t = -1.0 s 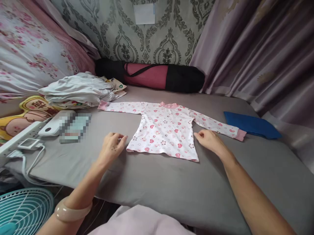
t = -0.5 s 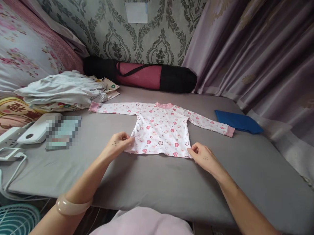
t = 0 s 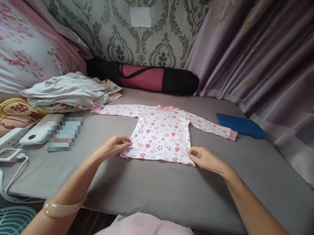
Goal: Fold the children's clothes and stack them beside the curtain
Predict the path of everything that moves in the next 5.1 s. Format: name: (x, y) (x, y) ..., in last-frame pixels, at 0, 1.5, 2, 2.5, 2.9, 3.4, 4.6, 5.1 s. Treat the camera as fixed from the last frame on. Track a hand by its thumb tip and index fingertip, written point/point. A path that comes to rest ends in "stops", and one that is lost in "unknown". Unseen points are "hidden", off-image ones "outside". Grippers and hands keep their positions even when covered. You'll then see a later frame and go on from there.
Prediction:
left hand: (133, 144)/(132, 144) (138, 122)/(134, 127) (156, 137)/(155, 128) (152, 145)/(152, 134) (141, 153)/(146, 141) (135, 157)/(140, 149) (175, 127)/(175, 130) (186, 121)/(186, 117)
right hand: (190, 156)/(191, 159) (143, 174)/(139, 156) (172, 127)/(171, 120) (172, 151)/(169, 138) (173, 180)/(167, 159) (195, 173)/(187, 172) (233, 113)/(233, 114) (241, 98)/(241, 100)

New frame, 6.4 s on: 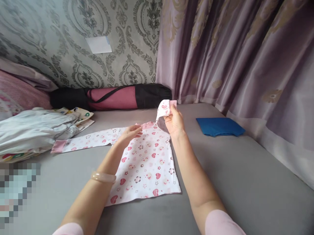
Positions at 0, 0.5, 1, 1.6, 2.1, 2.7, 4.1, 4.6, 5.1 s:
white and pink patterned child's shirt: (144, 159) (144, 159) (144, 159) (144, 159) (144, 161) (145, 160) (140, 159) (139, 161) (136, 161)
left hand: (143, 127)/(143, 128) (122, 125)/(130, 128) (129, 129)/(127, 128) (130, 130)/(129, 123) (138, 136)/(138, 130) (134, 136)/(133, 130) (73, 140)/(71, 141) (65, 148)/(54, 151) (57, 136)/(53, 136)
right hand: (170, 102)/(171, 104) (163, 109)/(154, 111) (178, 110)/(168, 112) (151, 131)/(151, 124) (147, 133)/(155, 127) (158, 130)/(165, 124) (155, 130)/(161, 124) (149, 130)/(150, 124) (116, 136)/(120, 129)

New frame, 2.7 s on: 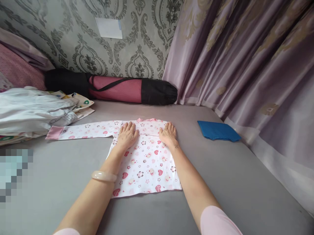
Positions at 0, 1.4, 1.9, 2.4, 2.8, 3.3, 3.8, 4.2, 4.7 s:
white and pink patterned child's shirt: (146, 155) (142, 155) (140, 156) (138, 156) (136, 156) (134, 157) (144, 157) stops
left hand: (137, 130)/(136, 124) (73, 128)/(70, 128) (62, 135)/(49, 137) (56, 122)/(51, 121) (65, 101)/(62, 95) (114, 101)/(111, 104) (149, 123)/(152, 120) (120, 130)/(124, 119) (123, 133)/(126, 124)
right hand: (161, 128)/(168, 122) (158, 127)/(163, 122) (152, 127)/(154, 120) (119, 129)/(122, 122) (116, 130)/(121, 121) (131, 124)/(127, 122) (160, 117)/(151, 122) (160, 126)/(160, 119) (165, 127)/(166, 120)

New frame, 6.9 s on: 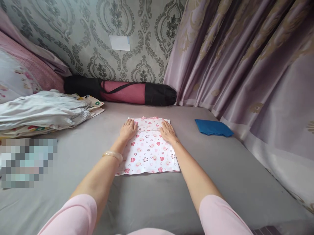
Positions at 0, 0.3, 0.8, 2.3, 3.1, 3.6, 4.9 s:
left hand: (137, 124)/(135, 121) (128, 130)/(128, 124) (122, 134)/(125, 127) (124, 137)/(129, 131) (123, 137)/(125, 130) (123, 138)/(126, 131) (112, 166)/(104, 168)
right hand: (161, 127)/(162, 122) (161, 127)/(162, 122) (158, 123)/(162, 119) (137, 123)/(139, 118) (125, 124)/(128, 118) (145, 122)/(149, 117) (177, 171)/(172, 164)

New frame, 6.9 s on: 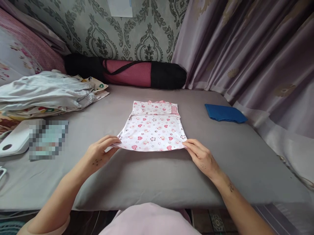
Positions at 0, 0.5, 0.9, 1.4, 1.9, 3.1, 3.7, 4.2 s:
white and pink patterned child's shirt: (154, 127) (156, 138) (155, 124) (155, 119) stops
left hand: (119, 146)/(121, 143) (114, 157)/(117, 157) (129, 117)/(126, 117) (130, 107)/(132, 107) (133, 105)/(132, 109) (133, 119)/(134, 120) (150, 116)/(150, 111) (149, 115)/(143, 109)
right hand: (188, 148)/(181, 145) (197, 164)/(188, 162) (187, 123)/(186, 125) (179, 108)/(179, 108) (178, 109)/(179, 113) (177, 118)/(175, 120) (153, 116)/(152, 110) (158, 117)/(161, 110)

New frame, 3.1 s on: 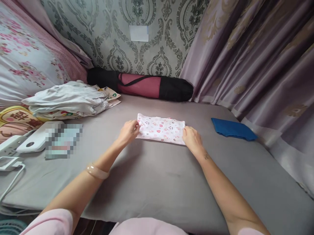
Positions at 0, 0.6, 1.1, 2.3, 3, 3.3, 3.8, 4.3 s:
left hand: (140, 127)/(140, 128) (156, 126)/(156, 121) (156, 125)/(150, 118) (155, 122)/(152, 116) (154, 124)/(151, 119) (160, 127)/(157, 121) (160, 128)/(157, 122) (153, 124)/(152, 119)
right hand: (182, 130)/(181, 132) (159, 126)/(158, 120) (163, 127)/(167, 121) (175, 126)/(178, 119) (174, 128)/(176, 122) (168, 128)/(169, 121) (167, 128)/(168, 122) (157, 126)/(157, 120)

